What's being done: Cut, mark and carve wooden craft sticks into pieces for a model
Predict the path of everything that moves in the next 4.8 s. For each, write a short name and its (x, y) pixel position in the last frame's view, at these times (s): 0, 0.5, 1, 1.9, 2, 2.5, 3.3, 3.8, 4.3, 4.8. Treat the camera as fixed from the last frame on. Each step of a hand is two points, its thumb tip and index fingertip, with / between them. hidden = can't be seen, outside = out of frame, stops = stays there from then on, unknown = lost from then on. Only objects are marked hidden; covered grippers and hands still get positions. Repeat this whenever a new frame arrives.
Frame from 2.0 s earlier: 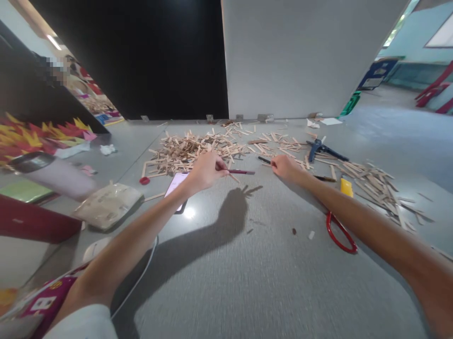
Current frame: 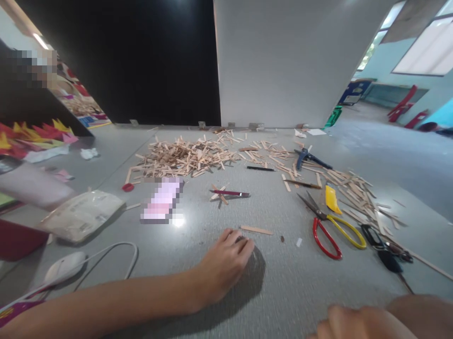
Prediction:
gold carving knife: (303, 185) (303, 185) (303, 185) (293, 182) (293, 182) (286, 170) (280, 184) (274, 185) stops
wooden craft stick: (256, 230) (256, 230) (256, 230) (256, 230) (256, 230) (245, 235) (248, 248) (249, 239) (244, 238) (244, 239)
left hand: (243, 251)/(248, 256) (244, 249)/(251, 253) (239, 250)/(252, 250) (244, 259)/(253, 247) (244, 258)/(253, 247) (229, 235)/(233, 239) (256, 282)/(258, 252) (255, 273)/(258, 248) stops

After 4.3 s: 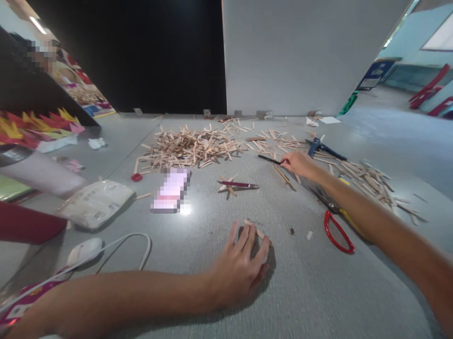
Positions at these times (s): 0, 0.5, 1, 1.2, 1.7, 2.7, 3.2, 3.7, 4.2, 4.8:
black pen: (272, 160) (275, 161) (286, 141) (287, 144) (289, 157) (294, 205) (292, 213) (285, 216) stops
left hand: (266, 264)/(267, 240) (265, 262)/(267, 240) (265, 263)/(266, 241) (266, 263)/(264, 239) (268, 264)/(263, 239) (262, 260)/(259, 235) (263, 258)/(260, 236) stops
right hand: (275, 164)/(275, 158) (286, 158)/(282, 159) (292, 152)/(285, 155) (294, 151)/(290, 154) (283, 172)/(287, 177) (256, 214)/(273, 218) (254, 219)/(272, 228) stops

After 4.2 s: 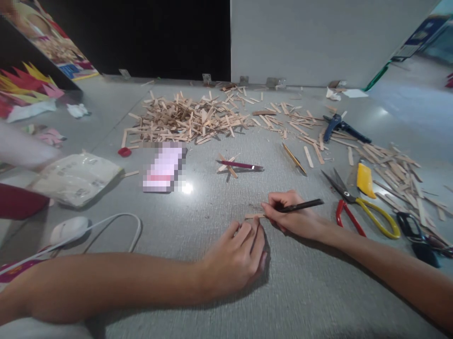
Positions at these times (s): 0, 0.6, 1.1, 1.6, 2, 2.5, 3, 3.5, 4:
black pen: (297, 207) (296, 206) (296, 207) (296, 206) (295, 207) (323, 186) (319, 188) (319, 189) (311, 197)
wooden craft stick: (258, 216) (258, 216) (258, 216) (258, 216) (258, 216) (266, 218) (267, 222) (270, 226) (259, 212)
left hand: (266, 252)/(262, 226) (267, 252)/(262, 227) (266, 252)/(263, 226) (268, 253)/(263, 228) (268, 252)/(262, 227) (278, 266)/(272, 222) (249, 236)/(260, 227) (250, 210)/(253, 219) (258, 240)/(269, 236)
right hand: (254, 208)/(276, 219) (253, 206)/(274, 219) (253, 208)/(275, 220) (255, 210)/(276, 221) (254, 210)/(277, 223) (269, 184)/(291, 196) (267, 187)/(287, 198) (270, 188)/(286, 199) (264, 203)/(280, 206)

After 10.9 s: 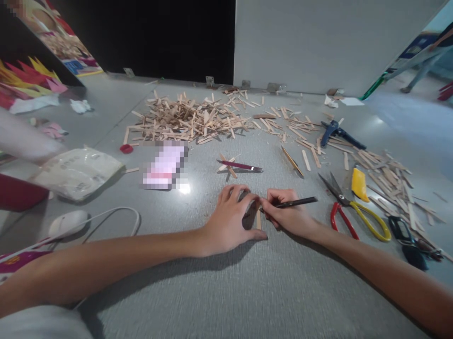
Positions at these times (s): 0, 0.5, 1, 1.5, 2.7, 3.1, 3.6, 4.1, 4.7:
black pen: (291, 203) (291, 204) (290, 203) (289, 204) (290, 204) (289, 204) (288, 204) (289, 203) (297, 189)
left hand: (265, 240)/(259, 203) (266, 240)/(258, 203) (266, 239)/(260, 203) (266, 239)/(260, 204) (265, 241)/(258, 202) (266, 239)/(259, 202) (266, 239)/(259, 202) (266, 240)/(259, 202) (262, 232)/(252, 213)
right hand: (254, 199)/(270, 214) (253, 201)/(271, 214) (254, 202)/(272, 215) (254, 204)/(272, 216) (255, 203)/(271, 217) (254, 205)/(271, 217) (257, 205)/(273, 216) (254, 205)/(273, 216) (264, 188)/(278, 200)

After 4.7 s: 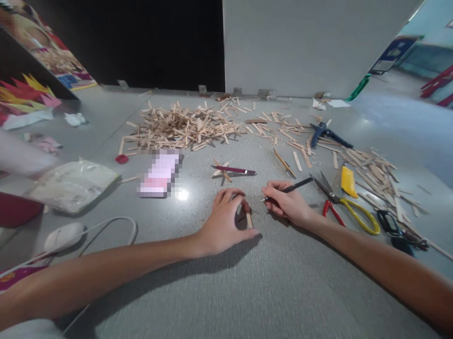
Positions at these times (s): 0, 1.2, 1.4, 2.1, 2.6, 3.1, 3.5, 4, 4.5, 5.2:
black pen: (288, 189) (290, 192) (289, 192) (286, 206) (282, 206) (287, 198) (285, 203) stops
left hand: (258, 233)/(247, 215) (255, 216)/(241, 205) (256, 227)/(246, 209) (260, 244)/(253, 206) (262, 246)/(254, 205) (261, 239)/(249, 191) (258, 239)/(254, 206) stops
right hand: (256, 190)/(271, 201) (254, 193)/(269, 203) (251, 195)/(269, 204) (248, 208)/(263, 216) (247, 205)/(264, 217) (251, 197)/(266, 213) (248, 202)/(264, 214) stops

